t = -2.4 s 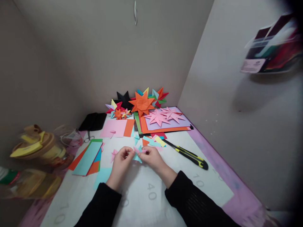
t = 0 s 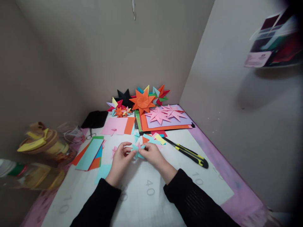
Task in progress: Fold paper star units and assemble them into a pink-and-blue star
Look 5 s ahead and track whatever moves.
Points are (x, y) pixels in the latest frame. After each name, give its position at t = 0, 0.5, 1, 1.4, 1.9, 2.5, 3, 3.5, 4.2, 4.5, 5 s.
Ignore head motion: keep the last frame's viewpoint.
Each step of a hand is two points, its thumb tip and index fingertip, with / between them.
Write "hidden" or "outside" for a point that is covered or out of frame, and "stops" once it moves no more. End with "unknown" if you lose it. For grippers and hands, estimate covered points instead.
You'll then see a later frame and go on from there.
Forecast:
pink-and-blue paper star: (139, 149) (145, 144) (145, 145) (142, 146) (140, 148) (140, 148) (139, 149) (138, 149) stops
folded pink paper unit: (115, 150) (115, 150) (115, 150) (115, 150) (115, 149) (113, 157) (120, 150) (129, 151) (134, 152) (135, 153) (136, 154)
right hand: (139, 150)/(140, 152) (146, 144)/(145, 146) (147, 144)/(146, 146) (145, 146)/(145, 149) (143, 147)/(142, 150) (142, 147)/(142, 150) (141, 148)/(142, 150) (141, 148)/(141, 151) (142, 148)/(141, 149) (140, 148)/(141, 152) (139, 150)/(140, 153)

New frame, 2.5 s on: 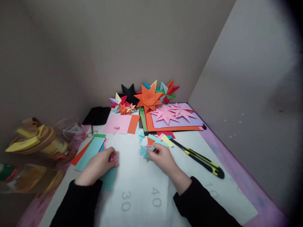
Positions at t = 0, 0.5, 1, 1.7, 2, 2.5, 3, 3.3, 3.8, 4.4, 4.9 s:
folded pink paper unit: (115, 159) (123, 153) (133, 154) (138, 156) (140, 157) (140, 158) stops
left hand: (116, 162)/(115, 158) (126, 152)/(124, 153) (135, 153)/(134, 155) (137, 152)/(135, 154) (138, 153)/(135, 154) (138, 153)/(136, 155) (137, 153)/(135, 152) (137, 153)/(134, 153) (138, 152)/(134, 154) (139, 154)/(136, 155) (139, 153)/(136, 160)
right hand: (147, 150)/(148, 153) (147, 150)/(147, 153) (147, 151)/(146, 153) (148, 151)/(147, 152) (146, 151)/(146, 155) (144, 152)/(145, 156) (143, 153)/(144, 157) (144, 153)/(144, 156) (143, 153)/(143, 156) (144, 156)/(145, 158) (142, 155)/(144, 160)

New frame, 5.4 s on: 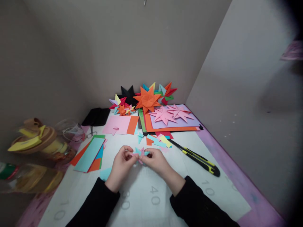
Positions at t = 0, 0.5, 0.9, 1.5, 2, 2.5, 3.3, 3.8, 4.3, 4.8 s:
left hand: (138, 154)/(133, 152) (135, 155)/(137, 154) (135, 155)/(137, 154) (136, 156)/(138, 154) (135, 155)/(137, 154) (134, 155)/(136, 155) (134, 155)/(135, 156) (132, 154)/(135, 155) (136, 155)/(137, 152) (137, 156)/(137, 157)
right hand: (140, 157)/(142, 160) (143, 154)/(144, 157) (143, 154)/(143, 156) (144, 153)/(143, 155) stops

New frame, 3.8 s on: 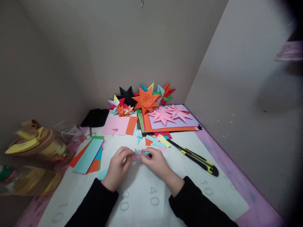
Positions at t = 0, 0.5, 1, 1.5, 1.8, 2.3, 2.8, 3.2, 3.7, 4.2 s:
left hand: (130, 155)/(134, 156) (134, 156)/(136, 153) (136, 157)/(136, 158) (135, 157)/(137, 156) (136, 157)/(136, 158) (131, 153)/(132, 156) (136, 155)/(135, 158) (133, 152)/(132, 159) (134, 152)/(131, 157) (135, 153)/(132, 151)

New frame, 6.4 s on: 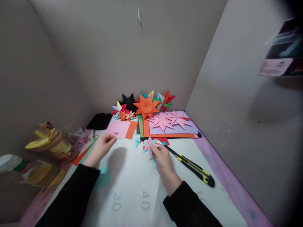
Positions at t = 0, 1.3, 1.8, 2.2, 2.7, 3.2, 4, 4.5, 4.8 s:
pink-and-blue paper star: (150, 146) (150, 145) (145, 150) (143, 151) (139, 154) (138, 155) (136, 157) stops
folded light blue paper unit: (138, 142) hidden (138, 153) (128, 153) (130, 156) (131, 157) (133, 161) stops
left hand: (117, 139)/(116, 142) (139, 143)/(137, 141) (138, 154)/(135, 152) (133, 154)/(132, 153) (128, 155)/(128, 153) (130, 156)/(130, 155) stops
right hand: (152, 144)/(156, 151) (153, 145)/(157, 150) (147, 149)/(150, 155) (146, 150)/(149, 155) (143, 155)/(143, 158) (143, 156)/(142, 158) (138, 158)/(141, 162) stops

